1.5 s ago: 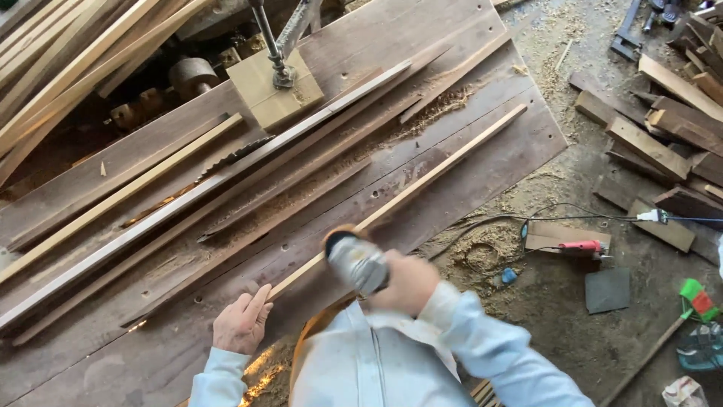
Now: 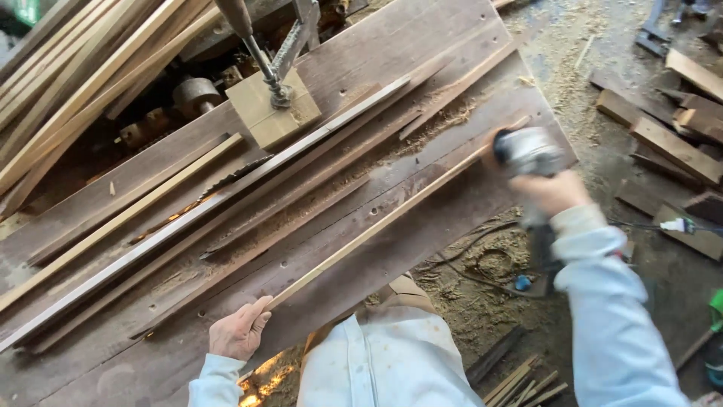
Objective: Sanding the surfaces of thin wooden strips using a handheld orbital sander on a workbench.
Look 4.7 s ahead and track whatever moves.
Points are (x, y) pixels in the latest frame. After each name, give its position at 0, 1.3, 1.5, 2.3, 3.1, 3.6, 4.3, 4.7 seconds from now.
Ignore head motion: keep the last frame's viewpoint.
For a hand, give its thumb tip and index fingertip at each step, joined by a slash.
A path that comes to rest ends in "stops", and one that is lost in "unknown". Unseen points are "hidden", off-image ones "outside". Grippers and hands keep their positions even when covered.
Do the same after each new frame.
handheld sander with orange disc: (535, 172) (554, 157) (495, 197) (549, 153) (384, 257) (513, 173) (394, 243) (583, 126)
long thin wooden strip: (386, 222) (389, 212) (389, 212) (387, 215) (388, 208) (386, 207) (383, 203) (372, 193)
left hand: (265, 314)/(268, 299) (261, 311)/(256, 324) (258, 309)/(256, 322) (268, 312)/(265, 300) (262, 306)/(264, 305) (263, 306)/(261, 299) (257, 296)/(254, 313) (251, 312)/(246, 325)
right hand: (515, 187)/(520, 182) (536, 167)/(545, 168) (478, 218)/(482, 213) (526, 165)/(538, 162) (389, 282)/(394, 263) (494, 192)/(500, 186) (398, 266)/(403, 251) (566, 130)/(568, 134)

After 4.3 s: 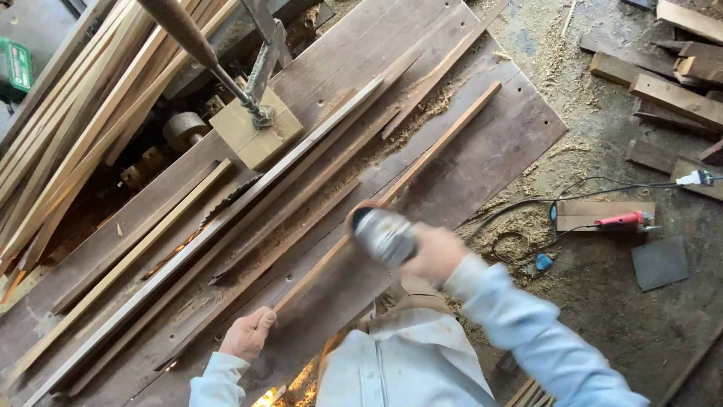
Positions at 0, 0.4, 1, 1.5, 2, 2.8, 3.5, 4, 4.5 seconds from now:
handheld sander with orange disc: (393, 242) (566, 95) (583, 177) (566, 236) (394, 282) (421, 198) (335, 305) (437, 201) (419, 217)
long thin wooden strip: (382, 203) (370, 196) (274, 301) (298, 269) (302, 285) (292, 297) stops
left hand: (272, 313)/(271, 330) (268, 329)/(265, 342) (387, 211)/(394, 205) (339, 282)/(344, 280) (261, 339)/(250, 337) (259, 336)/(250, 337) (258, 341)/(250, 334) stops
right hand: (400, 263)/(404, 248) (549, 102)/(553, 106) (566, 187)/(567, 183) (547, 250)/(551, 245) (380, 319)/(396, 298) (410, 225)/(418, 217) (341, 333)/(353, 301) (428, 228)/(432, 223) (415, 246)/(419, 241)

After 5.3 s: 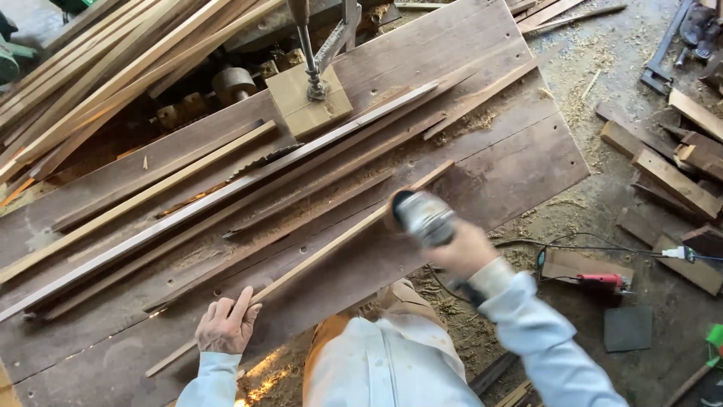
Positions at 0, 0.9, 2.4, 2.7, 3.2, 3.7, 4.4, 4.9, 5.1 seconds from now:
handheld sander with orange disc: (433, 226) (384, 253) (462, 208) (377, 275) (470, 200) (424, 227) (524, 240) (454, 282) (367, 282)
long thin wooden strip: (302, 268) (302, 263) (303, 265) (302, 265) (299, 266) (301, 265) (268, 201) (262, 211) (262, 211)
thin brown wooden strip: (270, 241) (270, 241) (270, 241) (270, 241) (270, 241) (270, 241) (270, 241) (350, 249) (349, 248)
left hand: (257, 304)/(250, 290) (254, 301)/(249, 285) (258, 303)/(257, 287) (255, 308)/(256, 288) (258, 307)/(253, 305) (258, 308)/(253, 304) (200, 248)/(190, 244) (287, 277)/(287, 276) (283, 281)/(276, 271)
right hand: (423, 255)/(429, 242) (381, 274)/(395, 256) (452, 238)/(454, 229) (380, 299)/(394, 279) (457, 223)/(464, 217) (415, 249)/(421, 238) (508, 250)/(514, 245) (437, 304)/(445, 300) (348, 312)/(376, 291)

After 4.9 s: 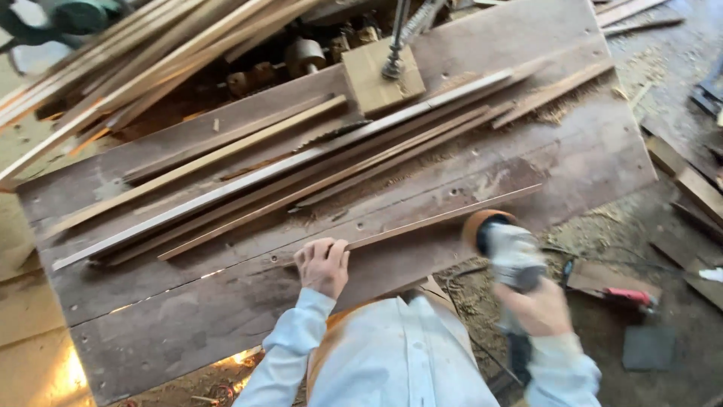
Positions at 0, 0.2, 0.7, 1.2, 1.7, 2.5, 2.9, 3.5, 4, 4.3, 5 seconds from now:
handheld sander with orange disc: (516, 269) (431, 259) (512, 228) (463, 239) (569, 213) (577, 208) (429, 253) (491, 222) (557, 199) (486, 226) (492, 218)
thin brown wooden strip: (420, 224) (421, 222) (419, 221) (430, 215) (436, 217) (439, 213) (445, 211) (437, 209) (438, 209) (438, 211) (430, 206)
left hand: (343, 248)/(345, 247) (340, 252)/(335, 241) (332, 258)/(328, 250) (341, 258)/(338, 246) (346, 259)/(340, 244) (348, 259)/(344, 242) (346, 254)/(333, 256) (350, 254)/(333, 265) (351, 255)/(335, 263) (354, 257)/(333, 263) (348, 256)/(330, 264)
right hand: (498, 290)/(504, 287) (412, 285)/(437, 270) (482, 255)/(496, 249) (448, 261)/(464, 247) (537, 229)/(546, 228) (546, 220)/(557, 217) (432, 273)/(449, 261) (469, 250)/(486, 239) (527, 218)/(537, 218) (473, 255)/(486, 235) (483, 236)/(491, 230)

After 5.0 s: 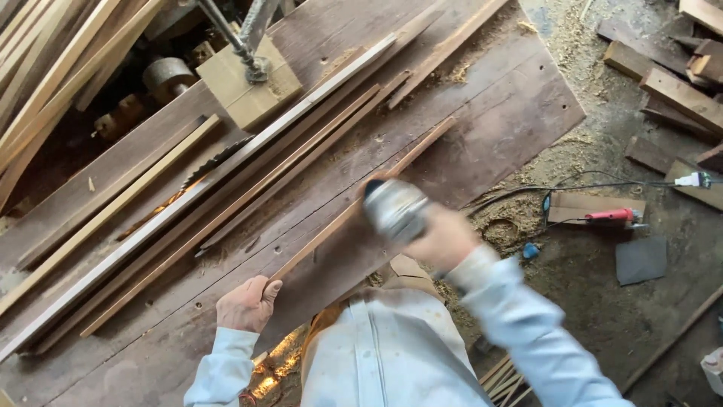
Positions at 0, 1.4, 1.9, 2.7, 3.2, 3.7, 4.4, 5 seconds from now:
handheld sander with orange disc: (404, 217) (587, 269) (553, 272) (416, 249) (457, 229) (513, 206) (494, 204) (457, 223)
thin brown wooden strip: (349, 211) (101, 231) (355, 238) (365, 233) (364, 232) stops
left hand: (277, 285)/(264, 295) (123, 224)/(81, 226) (347, 265)/(349, 272) (304, 280)/(302, 273) (304, 279)/(302, 272) (286, 283)/(303, 277) (304, 281)/(302, 269) (299, 279)/(302, 261)
right hand: (397, 240)/(408, 228) (569, 268)/(565, 271) (533, 274)/(531, 278) (400, 279)/(416, 257) (426, 265)/(445, 248) (492, 225)/(495, 226) (472, 228)/(482, 226) (442, 248)/(448, 244)

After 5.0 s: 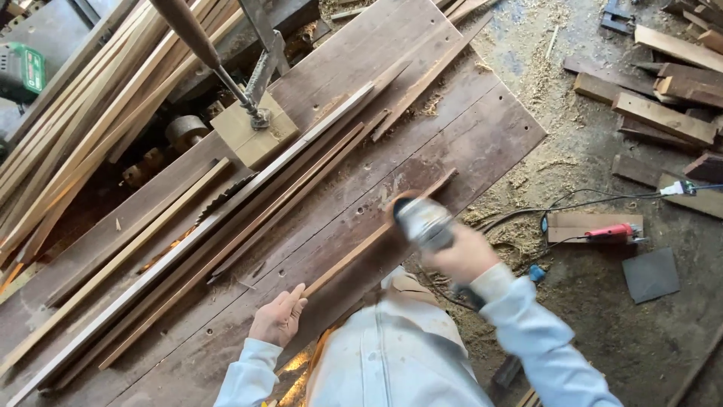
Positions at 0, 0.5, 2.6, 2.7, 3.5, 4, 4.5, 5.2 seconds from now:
handheld sander with orange disc: (434, 232) (392, 264) hidden (560, 306) (409, 249) (394, 262) (476, 200) (441, 204)
thin brown wooden strip: (358, 251) (351, 249) (254, 257) stops
shorter thin wooden strip: (432, 76) (432, 76) (437, 159) (391, 213) (361, 249) (359, 245) (367, 237) (362, 234)
left hand: (300, 303)/(302, 285) (297, 295)/(307, 291) (402, 185)/(398, 177) (368, 235)/(365, 223) (311, 294)/(305, 287) (312, 292)/(306, 285) (309, 290)/(309, 284) (311, 295)/(311, 288)
right hand: (423, 254)/(429, 253) (396, 284)/(402, 266) unknown

